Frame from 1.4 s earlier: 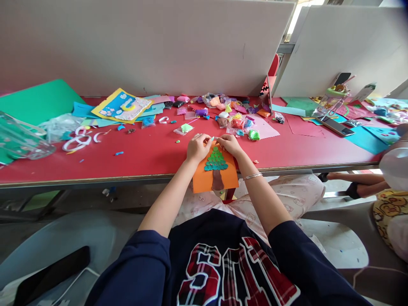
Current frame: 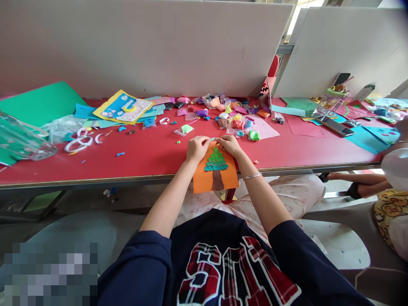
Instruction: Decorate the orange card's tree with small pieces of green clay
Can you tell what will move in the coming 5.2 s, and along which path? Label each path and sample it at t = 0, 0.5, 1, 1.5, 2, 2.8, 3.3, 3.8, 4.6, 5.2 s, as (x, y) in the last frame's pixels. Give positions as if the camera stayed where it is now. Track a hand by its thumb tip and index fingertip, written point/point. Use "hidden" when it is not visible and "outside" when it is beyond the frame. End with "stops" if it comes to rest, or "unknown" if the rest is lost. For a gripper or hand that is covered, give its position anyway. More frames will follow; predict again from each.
left hand: (210, 139)/(211, 140) (211, 141)/(214, 141) (221, 150)/(217, 147) (222, 153)/(220, 147) (214, 152)/(218, 148) (208, 151)/(210, 150) (208, 152)/(210, 152) (209, 151)/(210, 153) (212, 142)/(213, 143) (213, 143)/(213, 144)

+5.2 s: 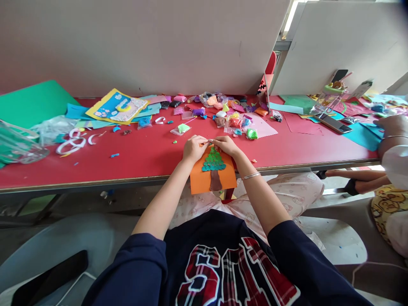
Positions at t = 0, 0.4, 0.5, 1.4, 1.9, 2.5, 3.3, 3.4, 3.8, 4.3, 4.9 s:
left hand: (210, 142)/(210, 143) (210, 143)/(211, 144) (210, 143)/(211, 144) (209, 141)/(209, 144) (207, 138)/(207, 142) (205, 135)/(203, 143) (208, 141)/(209, 142) (209, 141)/(209, 143) (209, 138)/(206, 144) (212, 145)/(211, 147) (213, 149)/(215, 148)

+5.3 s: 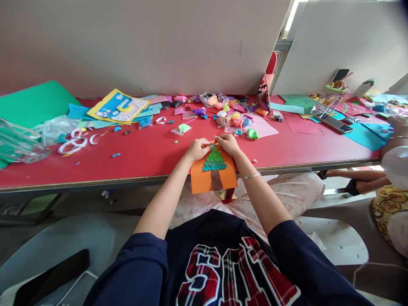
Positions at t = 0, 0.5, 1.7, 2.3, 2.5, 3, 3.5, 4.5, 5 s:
left hand: (213, 146)/(215, 146) (213, 145)/(211, 144) (208, 145)/(205, 147) (211, 149)/(210, 152) (211, 149)/(210, 153) (208, 144)/(206, 149) (214, 148)/(212, 147) (216, 149)/(214, 149) (215, 149)/(213, 145)

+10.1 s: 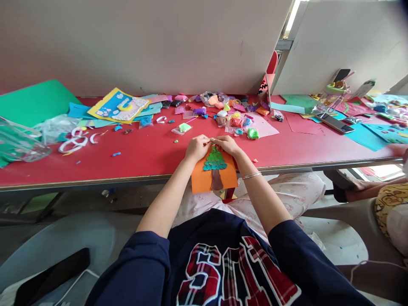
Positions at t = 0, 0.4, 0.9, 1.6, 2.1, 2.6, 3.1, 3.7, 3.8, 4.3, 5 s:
left hand: (213, 142)/(213, 143) (211, 140)/(213, 140) (213, 141)/(213, 143) (214, 142)/(214, 139) (210, 140)/(208, 144) (215, 145)/(211, 142) (201, 136)/(204, 135) (203, 137)/(205, 136) (193, 135)/(198, 132) (202, 138)/(196, 138) (197, 134)/(194, 141)
right hand: (210, 137)/(216, 147) (213, 136)/(219, 145) (210, 137)/(215, 146) (214, 139)/(217, 146) (210, 136)/(218, 147) (211, 140)/(219, 147) (216, 134)/(217, 143) (219, 132)/(219, 142) (221, 131)/(220, 141) (221, 130)/(219, 137) (219, 134)/(219, 140)

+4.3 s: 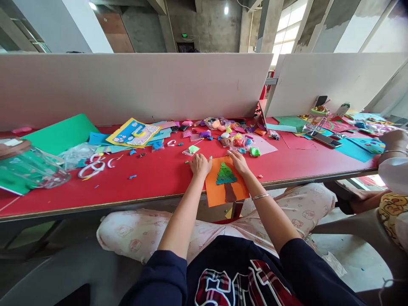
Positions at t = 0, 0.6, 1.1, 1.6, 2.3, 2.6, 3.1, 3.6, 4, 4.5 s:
orange card with clay tree: (226, 180) (224, 182) (222, 175) (224, 159) (215, 152) (220, 156) (221, 162) (220, 165) stops
left hand: (209, 158)/(203, 158) (204, 154)/(202, 161) (191, 148)/(191, 157) unknown

